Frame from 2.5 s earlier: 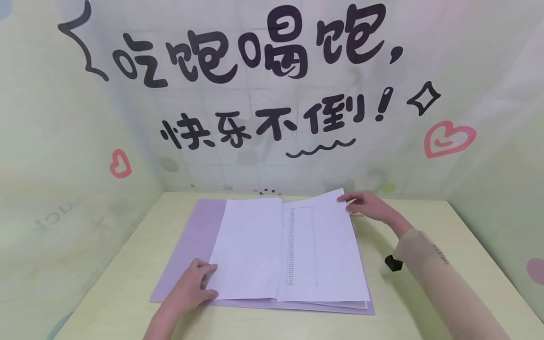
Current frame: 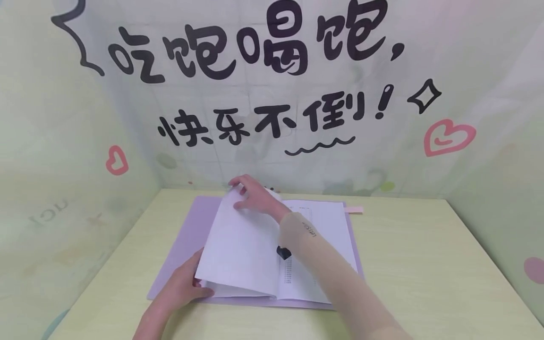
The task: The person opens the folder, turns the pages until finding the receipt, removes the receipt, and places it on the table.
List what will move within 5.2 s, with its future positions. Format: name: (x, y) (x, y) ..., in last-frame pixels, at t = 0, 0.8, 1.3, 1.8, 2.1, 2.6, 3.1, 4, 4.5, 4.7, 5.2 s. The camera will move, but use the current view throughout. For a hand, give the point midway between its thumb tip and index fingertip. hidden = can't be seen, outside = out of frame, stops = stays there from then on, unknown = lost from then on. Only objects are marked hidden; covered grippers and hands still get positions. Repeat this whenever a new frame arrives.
left hand: (204, 268) (203, 270) (205, 273) (207, 276) (206, 277) (207, 278) (208, 277) stops
right hand: (224, 195) (223, 213) (223, 219) (223, 225) (225, 227) (226, 227) (226, 227) (226, 226) (246, 208) (263, 204) (305, 196)

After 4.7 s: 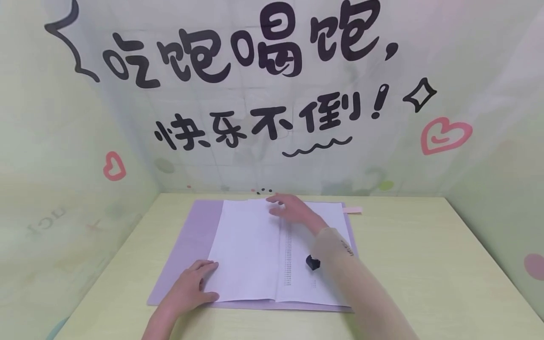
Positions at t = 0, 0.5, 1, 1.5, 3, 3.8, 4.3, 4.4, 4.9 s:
white page with printed chart: (304, 249) (304, 249) (304, 249) (304, 249) (315, 250) (315, 246) (316, 243) (314, 241) (302, 235)
right hand: (261, 206) (303, 197) (327, 204) (331, 213) (330, 208) (330, 201) (325, 194) (323, 190) (304, 178)

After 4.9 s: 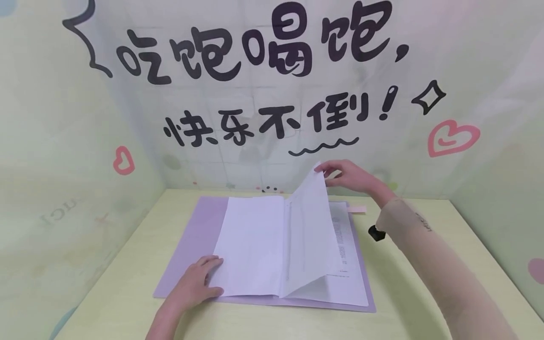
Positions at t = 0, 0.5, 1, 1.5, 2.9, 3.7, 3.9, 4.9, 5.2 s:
white page with printed chart: (309, 233) (296, 235) (275, 236) (255, 240) (246, 247) stops
right hand: (311, 177) (288, 172) (260, 173) (238, 183) (227, 218) (229, 227) (230, 226) (256, 205) (281, 197)

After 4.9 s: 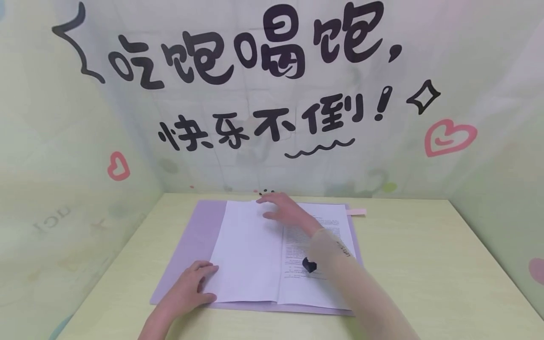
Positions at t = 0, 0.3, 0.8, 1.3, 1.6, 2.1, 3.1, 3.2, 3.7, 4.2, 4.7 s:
white page with text paragraphs: (304, 253) (304, 253) (304, 253) (304, 253) (304, 253) (304, 253) (321, 258) stops
right hand: (253, 209) (277, 199) (310, 198) (332, 206) (336, 211) (335, 217) (334, 218) (334, 218) (333, 218) (333, 216) (335, 211)

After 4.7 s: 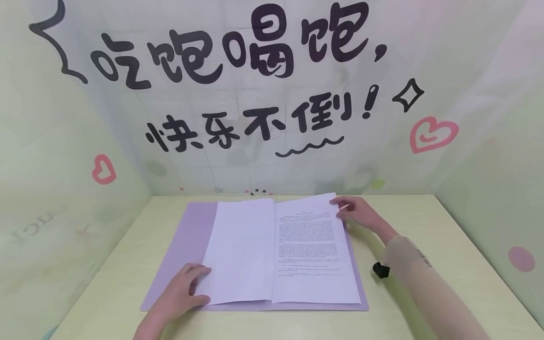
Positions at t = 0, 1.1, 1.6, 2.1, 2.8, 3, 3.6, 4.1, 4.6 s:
white page with text paragraphs: (312, 248) (312, 244) (302, 241) (291, 236) (266, 239) (256, 241) (237, 248) (237, 252) (237, 254)
right hand: (326, 209) (323, 194) (308, 181) (287, 172) (248, 178) (239, 182) (224, 199) (220, 215) (221, 221)

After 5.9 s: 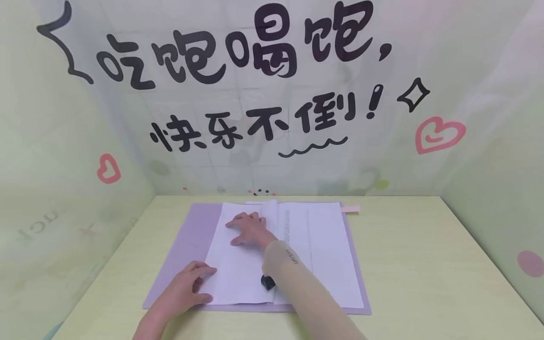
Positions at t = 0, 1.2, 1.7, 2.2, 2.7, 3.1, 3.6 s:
right hand: (221, 234) (222, 233) (223, 228) (265, 207) (312, 202) (327, 206) (329, 214)

